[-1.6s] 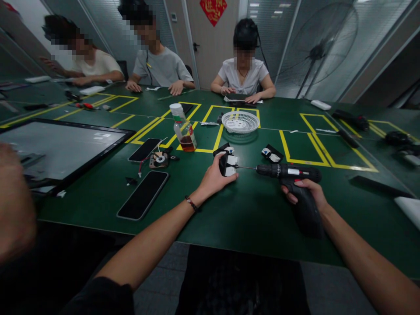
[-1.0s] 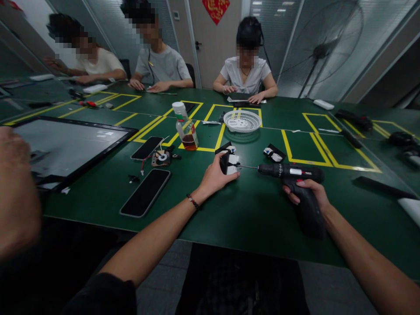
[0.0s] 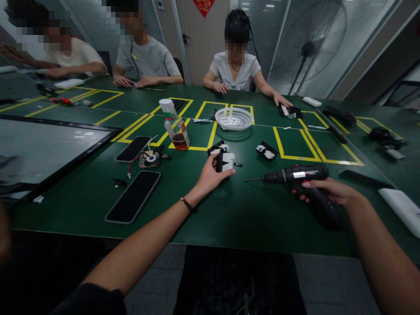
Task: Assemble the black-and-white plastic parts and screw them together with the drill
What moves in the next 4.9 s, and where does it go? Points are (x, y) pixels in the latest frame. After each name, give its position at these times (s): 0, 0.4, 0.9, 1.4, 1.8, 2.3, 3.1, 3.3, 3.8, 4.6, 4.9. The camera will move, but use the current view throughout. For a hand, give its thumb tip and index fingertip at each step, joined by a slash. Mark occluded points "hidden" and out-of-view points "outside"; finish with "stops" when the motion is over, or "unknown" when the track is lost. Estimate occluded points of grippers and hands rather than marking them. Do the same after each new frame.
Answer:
black-and-white plastic part: (225, 163) (225, 161) (227, 162) (228, 161) (230, 163) (232, 166) (230, 166) (232, 168) (230, 169) (227, 169) (226, 170)
left hand: (233, 171)/(223, 154) (230, 166)/(227, 156) (231, 166)/(229, 156) (231, 166)/(229, 155) (234, 169)/(232, 157) (238, 172)/(235, 161) (235, 168)/(235, 158) (234, 168)/(236, 161) (233, 165)/(238, 163) (227, 162)/(234, 164) (227, 162)/(233, 165)
right hand: (305, 185)/(296, 181) (307, 178)/(313, 183) (246, 166)/(245, 162) (241, 162)/(240, 163) (245, 165)/(247, 160) (245, 166)/(235, 162) (243, 172)/(230, 160) (245, 172)/(232, 161) (243, 171)/(234, 160) (242, 170)/(236, 153) (243, 172)/(233, 157)

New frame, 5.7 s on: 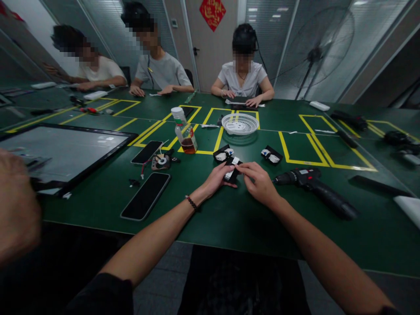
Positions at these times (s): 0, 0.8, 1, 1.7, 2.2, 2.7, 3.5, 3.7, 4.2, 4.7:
left hand: (234, 166)/(238, 164) (239, 173)/(237, 163) (239, 172)/(237, 163) (238, 174)/(231, 158) (237, 177)/(232, 158) (237, 177)/(232, 155) (235, 167)/(236, 162) (235, 168)/(237, 161) (238, 167)/(239, 163) (240, 168)/(240, 163)
right hand: (246, 175)/(234, 168) (247, 170)/(248, 170) (248, 169)/(248, 171) (243, 171)/(239, 173) (242, 174)/(240, 176) (241, 173)/(240, 175) (240, 169)/(245, 161) (241, 170)/(244, 161) (243, 170)/(247, 162) (245, 169)/(249, 161)

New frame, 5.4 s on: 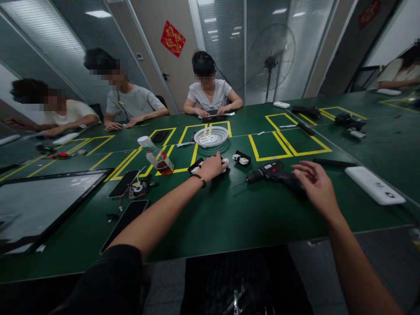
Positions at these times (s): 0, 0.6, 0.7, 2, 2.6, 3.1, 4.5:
black-and-white plastic part: (222, 164) (225, 163) (225, 163) (211, 172) (214, 176) stops
left hand: (227, 164)/(219, 156) (222, 155)/(211, 150) (218, 156)/(209, 150) (211, 174)/(209, 171) (215, 177)/(214, 172) stops
right hand: (297, 172)/(301, 163) (307, 177)/(311, 169) (305, 175)/(306, 166) (223, 167)/(220, 164) (219, 172)/(212, 169) stops

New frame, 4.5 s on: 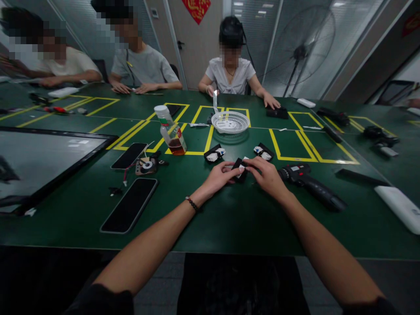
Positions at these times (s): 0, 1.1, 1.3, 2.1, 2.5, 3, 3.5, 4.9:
black cordless drill: (301, 177) (301, 177) (301, 177) (301, 177) (301, 177) (301, 177) (303, 179) (303, 153)
black-and-white plastic part: (240, 170) (239, 166) (239, 167) (244, 157) (245, 154) (242, 154) stops
left hand: (242, 169)/(238, 165) (241, 166)/(236, 162) (243, 168)/(237, 162) (258, 164)/(244, 153) (261, 162)/(247, 151) (223, 154)/(210, 151) (224, 158)/(216, 158) (217, 157)/(221, 161)
right hand: (250, 168)/(243, 162) (255, 171)/(241, 162) (258, 168)/(245, 161) (282, 155)/(275, 148) (287, 154)/(281, 146) (316, 172)/(326, 163) (318, 193)/(316, 188) (305, 162)/(289, 159)

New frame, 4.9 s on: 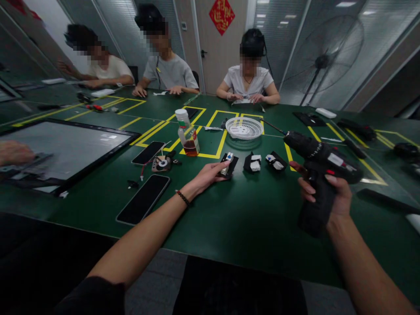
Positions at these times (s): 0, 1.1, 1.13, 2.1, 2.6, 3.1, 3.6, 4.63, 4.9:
black cordless drill: (320, 166) (293, 185) stops
black-and-white plastic part: (228, 164) (220, 160) stops
left hand: (228, 163)/(232, 166) (224, 163)/(221, 155) (224, 163)/(221, 155) (225, 165)/(219, 155) (227, 167)/(219, 153) (226, 164)/(224, 158) (225, 164)/(223, 157) (226, 166)/(217, 151) (226, 167)/(215, 150)
right hand: (322, 177)/(304, 172) (285, 196)/(277, 196) (285, 196)/(277, 196) (283, 197)/(277, 197) (283, 195)/(276, 193) (284, 195)/(277, 194) (284, 195)/(277, 194) (280, 195)/(275, 195) (279, 195)/(275, 195)

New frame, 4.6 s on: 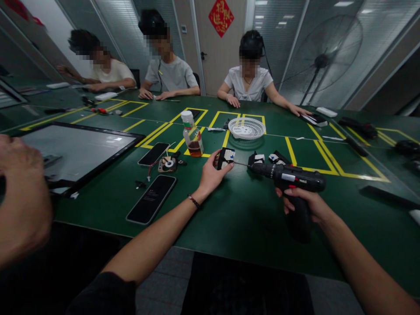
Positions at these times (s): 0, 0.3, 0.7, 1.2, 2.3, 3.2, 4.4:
right hand: (287, 192)/(282, 192) (286, 192)/(282, 192) (285, 193)/(281, 194) (285, 192)/(279, 194) (283, 193)/(276, 194) (283, 194)/(276, 197) (281, 194)/(276, 198)

